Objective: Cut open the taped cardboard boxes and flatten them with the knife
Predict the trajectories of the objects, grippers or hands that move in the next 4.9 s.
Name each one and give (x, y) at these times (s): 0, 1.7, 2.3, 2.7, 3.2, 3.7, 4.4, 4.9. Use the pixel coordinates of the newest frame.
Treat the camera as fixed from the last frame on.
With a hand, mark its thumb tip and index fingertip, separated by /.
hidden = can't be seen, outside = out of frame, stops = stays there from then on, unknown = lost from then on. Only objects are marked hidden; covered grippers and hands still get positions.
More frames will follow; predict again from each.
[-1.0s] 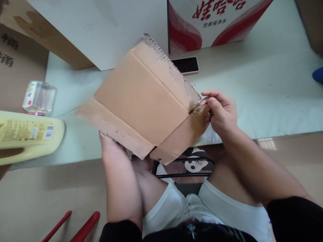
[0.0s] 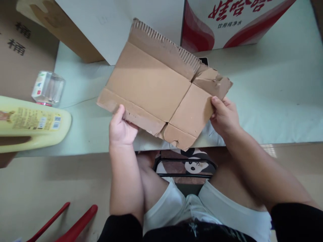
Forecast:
brown cardboard box: (161, 91) outside hidden hidden hidden hidden hidden hidden
brown cardboard box: (66, 32) (66, 32) (66, 32) (66, 32) (62, 26) (62, 48) (156, 103) (170, 99)
left hand: (121, 102)/(129, 100) (118, 97)/(137, 92) (93, 104)/(114, 97) (73, 109)/(89, 100) (67, 111)/(73, 104) (64, 115)/(75, 114) (89, 102)/(106, 91) (122, 95)/(128, 99)
right hand: (211, 96)/(210, 104) (322, 4)/(316, 12) (242, 55)/(238, 56) (165, 60)/(163, 59) (55, 40)/(49, 30) (70, 68)/(63, 63) (202, 117)/(193, 102) (207, 126)/(199, 111)

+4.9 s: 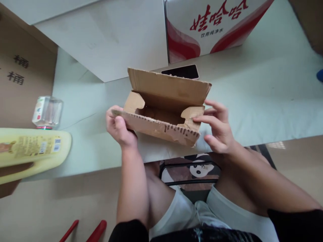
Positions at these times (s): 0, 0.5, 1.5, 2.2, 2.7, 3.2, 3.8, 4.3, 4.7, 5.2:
brown cardboard box: (164, 111) (166, 123) (164, 122) (167, 122) (153, 124) (150, 102) (170, 93) (158, 119) (159, 120) (161, 119)
left hand: (115, 116)/(122, 118) (126, 114)/(124, 114) (126, 117)/(126, 108) (129, 116)/(134, 107) (112, 117)/(117, 107) (108, 112)/(119, 108) (151, 121)/(161, 137) unknown

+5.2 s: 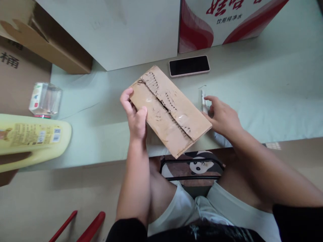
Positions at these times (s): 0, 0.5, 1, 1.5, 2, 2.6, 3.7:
brown cardboard box: (169, 111) (170, 111) (173, 106) (174, 104) (175, 104) (175, 105) (172, 96)
white utility knife: (204, 103) (223, 105) hidden (235, 140) (230, 141) (305, 118) (222, 101)
left hand: (144, 108)/(131, 92) (144, 107)/(131, 92) (144, 104)/(133, 93) (147, 104)/(134, 94) (148, 104)/(135, 95) (147, 103)/(134, 93) (134, 97)/(149, 98)
right hand: (202, 113)/(203, 101) (219, 114)/(219, 112) (230, 146)/(219, 149) (228, 153)/(217, 151) (217, 152)/(206, 145) (266, 147)/(241, 148) (204, 131)/(206, 101)

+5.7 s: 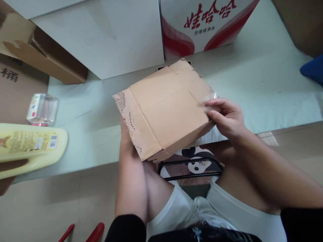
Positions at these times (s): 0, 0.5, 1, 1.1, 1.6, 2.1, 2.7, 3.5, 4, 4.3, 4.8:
brown cardboard box: (166, 111) (148, 100) (156, 101) (158, 98) (167, 90) (312, 52) (264, 3) stops
brown cardboard box: (48, 52) (48, 52) (48, 52) (48, 52) (48, 52) (48, 52) (48, 52) (48, 52) (42, 57) (84, 95) (165, 114)
right hand: (205, 112)/(204, 105) (213, 99)/(217, 89) (200, 102)/(206, 110) (200, 101)/(206, 110) (200, 113)/(202, 112) (309, 89)/outside (249, 52)/(252, 49) (65, 83)/(57, 81) (44, 84)/(39, 80) (89, 103)/(87, 104) (190, 105)/(194, 103)

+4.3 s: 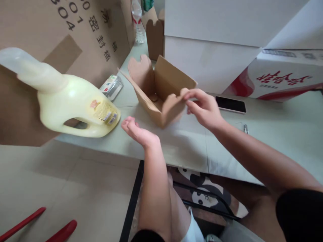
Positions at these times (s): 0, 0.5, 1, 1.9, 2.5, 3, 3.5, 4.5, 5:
brown cardboard box: (159, 91) (225, 134) (228, 131) (224, 135) (208, 104) (225, 105) (217, 121) (227, 118) (226, 118)
white utility knife: (246, 129) (246, 129) (246, 129) (246, 129) (246, 129) (246, 129) (246, 129) (246, 129) (252, 134)
left hand: (138, 111)/(151, 115) (190, 110)/(205, 113) (208, 109)/(210, 113) (206, 113)/(215, 110) (194, 109)/(191, 110) (213, 114)/(209, 130) (208, 128)/(204, 133) (255, 154)/(251, 142) (257, 154)/(247, 141)
right hand: (185, 102)/(183, 102) (275, 139)/(278, 138) (269, 144)/(278, 129) (270, 150)/(262, 141) (243, 152)/(247, 129) (258, 148)/(259, 127) (268, 149)/(258, 140) (259, 137)/(256, 133) (258, 142)/(254, 144)

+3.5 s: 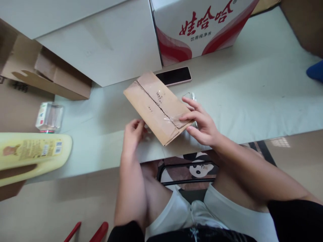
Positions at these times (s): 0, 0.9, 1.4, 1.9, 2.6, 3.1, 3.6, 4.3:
brown cardboard box: (159, 108) (157, 107) (157, 107) (156, 108) (155, 107) (155, 107) (148, 106) (156, 101)
white utility knife: (194, 99) (194, 99) (198, 106) (202, 126) (190, 138) (197, 140) (198, 120) (198, 106)
left hand: (145, 122)/(145, 128) (170, 141)/(171, 126) (171, 142)/(170, 126) (174, 142)/(159, 126) (169, 141)/(164, 123) (171, 143)/(162, 123) (154, 137)/(137, 123) (132, 126)/(134, 124)
right hand: (186, 129)/(180, 121) (197, 110)/(197, 105) (203, 114)/(203, 116) (211, 147)/(201, 142) (196, 148)/(191, 145) (205, 147)/(195, 143) unknown

